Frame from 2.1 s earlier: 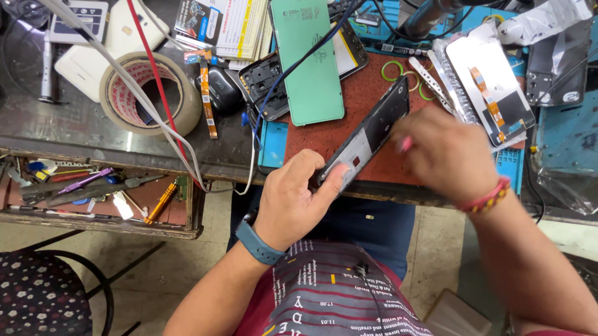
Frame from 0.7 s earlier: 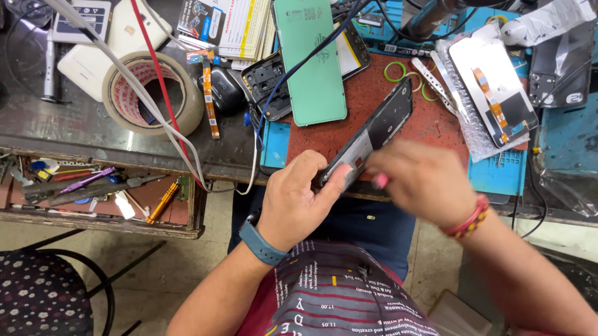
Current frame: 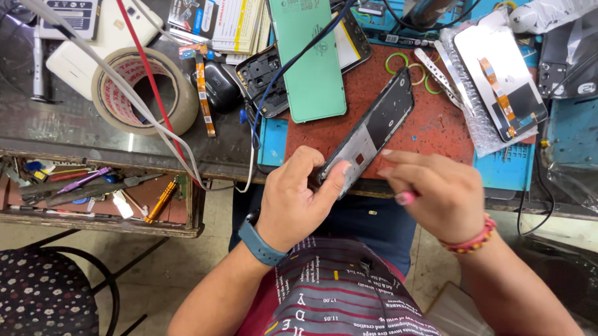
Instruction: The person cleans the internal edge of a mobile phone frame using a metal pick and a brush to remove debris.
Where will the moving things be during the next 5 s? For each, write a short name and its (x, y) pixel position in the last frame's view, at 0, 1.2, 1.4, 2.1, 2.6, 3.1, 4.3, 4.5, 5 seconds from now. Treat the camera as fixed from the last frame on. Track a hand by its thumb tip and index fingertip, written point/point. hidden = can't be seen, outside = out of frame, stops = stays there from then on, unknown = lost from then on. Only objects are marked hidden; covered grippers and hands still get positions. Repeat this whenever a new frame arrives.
black and silver phone frame: (367, 136) (370, 133) (365, 136) (365, 142) (384, 150) (382, 144) (344, 162) stops
red precision screwdriver: (404, 198) (383, 235) (491, 159) (457, 113) stops
thin flat metal pick: (452, 73) (452, 73) (452, 73) (452, 73) (452, 73) (506, 83) (434, 164) (436, 163) (430, 171)
left hand: (344, 168)/(321, 170) (348, 168)/(325, 168) (343, 170)/(318, 177) (344, 177)/(321, 180) (365, 192)/(351, 183) (358, 186)/(374, 141) (318, 185)/(334, 151) stops
right hand: (393, 173)/(397, 171) (363, 224)/(369, 216) (446, 172)/(439, 168) (480, 89)/(495, 85) (466, 93)/(471, 76) (496, 91)/(498, 93) (407, 147)/(424, 158) (407, 147)/(426, 158) (402, 149)/(419, 159)

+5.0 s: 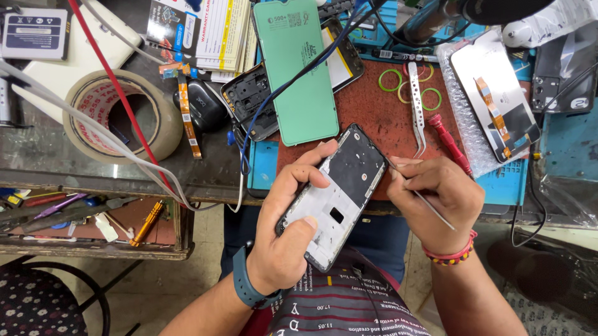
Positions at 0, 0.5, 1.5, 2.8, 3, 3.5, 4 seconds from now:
thin flat metal pick: (424, 199) (424, 201) (415, 200) (394, 190) (387, 190) (446, 197) (424, 198)
left hand: (306, 221)/(324, 187) (302, 225)/(320, 191) (300, 224)/(318, 191) (311, 239)/(329, 206) (313, 243)/(331, 209) (308, 239)/(327, 205) (303, 232)/(321, 196)
right hand: (395, 171)/(412, 183) (392, 170)/(410, 184) (386, 169)/(401, 179) (381, 163)/(385, 157) (380, 163)/(391, 164) (406, 158)/(406, 154) (396, 180)/(410, 185)

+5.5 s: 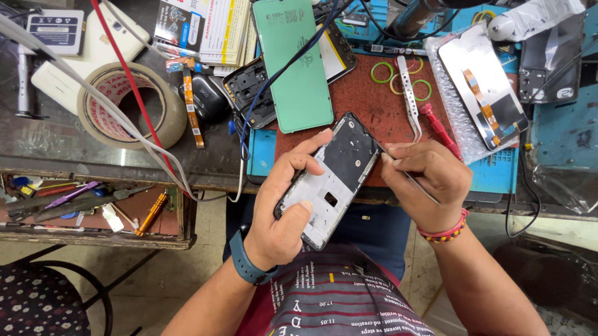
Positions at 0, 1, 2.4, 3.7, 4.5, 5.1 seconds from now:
thin flat metal pick: (413, 180) (386, 161) (385, 166) (417, 172) (382, 172) (384, 176)
left hand: (300, 207)/(317, 175) (307, 217)/(322, 185) (307, 220)/(323, 186) (313, 223)/(328, 192) stops
right hand: (387, 158)/(400, 164) (377, 145)/(384, 143) (382, 149)/(389, 148) (386, 154)/(388, 140) (384, 151)/(391, 151) (386, 150)/(393, 151)

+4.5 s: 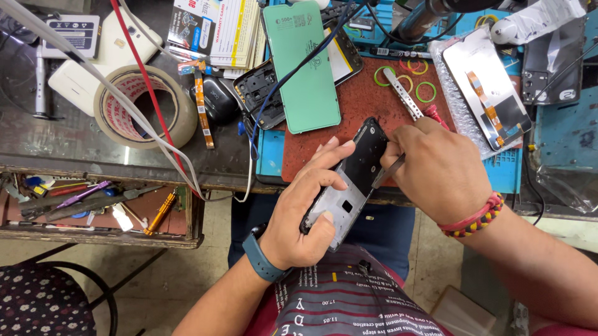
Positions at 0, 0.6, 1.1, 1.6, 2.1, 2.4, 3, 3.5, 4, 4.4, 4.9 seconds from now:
black and silver phone frame: (347, 184) (347, 185) (349, 184) (352, 181) (351, 180) (352, 180) (358, 180) (359, 180) (363, 179) stops
thin flat metal pick: (390, 171) (392, 174) (504, 194) (444, 188) (432, 181) (426, 182) (434, 188) (431, 189) (425, 186) stops
left hand: (323, 218)/(342, 186) (323, 218)/(340, 187) (320, 218)/(338, 185) (326, 215)/(340, 186) (323, 212)/(336, 184) (326, 214)/(336, 185) (336, 217)/(345, 191) (338, 224)/(349, 194) (344, 223)/(356, 193) (346, 223)/(356, 194) (348, 224)/(357, 194)
right hand: (393, 150)/(399, 150) (394, 149)/(401, 150) (470, 157)/(462, 168) (417, 172)/(427, 173) (406, 164)/(419, 170) (403, 161)/(415, 167) (405, 166)/(421, 174) stops

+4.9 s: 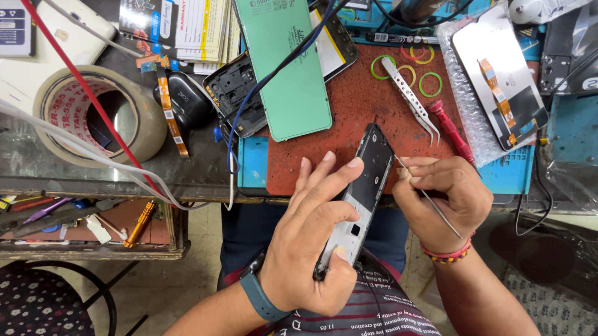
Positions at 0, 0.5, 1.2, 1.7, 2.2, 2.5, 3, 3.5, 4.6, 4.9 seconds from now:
black and silver phone frame: (357, 202) (355, 199) (350, 199) (346, 200) (347, 203) (346, 207) (339, 208) (324, 211) (335, 253) (326, 237)
thin flat metal pick: (427, 196) (426, 193) (422, 188) (420, 190) (451, 208) (424, 189) (487, 216) (415, 189) (406, 237) (437, 237)
left hand: (340, 253)/(349, 220) (335, 250)/(346, 217) (327, 247)/(336, 210) (322, 248)/(332, 212) (321, 248)/(332, 214) (322, 250)/(334, 214) (307, 242)/(325, 205) (293, 228)/(306, 155) (288, 233)/(295, 197) (280, 216)/(282, 203)
right hand: (401, 169)/(421, 182) (401, 167)/(419, 181) (399, 163)/(416, 176) (397, 165)/(413, 177) (426, 162)/(433, 164) (391, 153)/(395, 143) (449, 153)/(440, 152) (380, 171)/(399, 171) (363, 213)/(359, 207) (392, 197)/(380, 195)

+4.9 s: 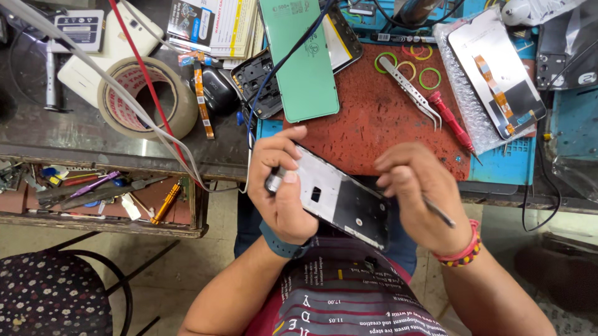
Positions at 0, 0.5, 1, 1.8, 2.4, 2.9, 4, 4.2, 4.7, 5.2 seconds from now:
black and silver phone frame: (331, 196) (319, 185) stops
thin flat metal pick: (433, 207) (413, 198) (420, 197) (419, 194) (408, 190) (405, 191) (402, 183) (407, 186) (402, 186) (397, 180)
left hand: (292, 175)/(294, 164) (275, 157)/(266, 137) (273, 158)/(261, 144) (274, 157)/(265, 145) (273, 159)/(266, 146) (273, 160)/(263, 145) (274, 159)/(266, 145) (273, 160)/(264, 144) (273, 160)/(266, 147) (274, 161)/(266, 148)
right hand: (391, 171)/(382, 171) (380, 191)/(390, 189) (387, 193)/(399, 191) (387, 190)/(401, 190) (375, 188)/(387, 186) (375, 191)/(386, 186) (375, 185)/(386, 183) (373, 184)/(385, 184) (373, 185)/(383, 183) (368, 183)/(379, 181)

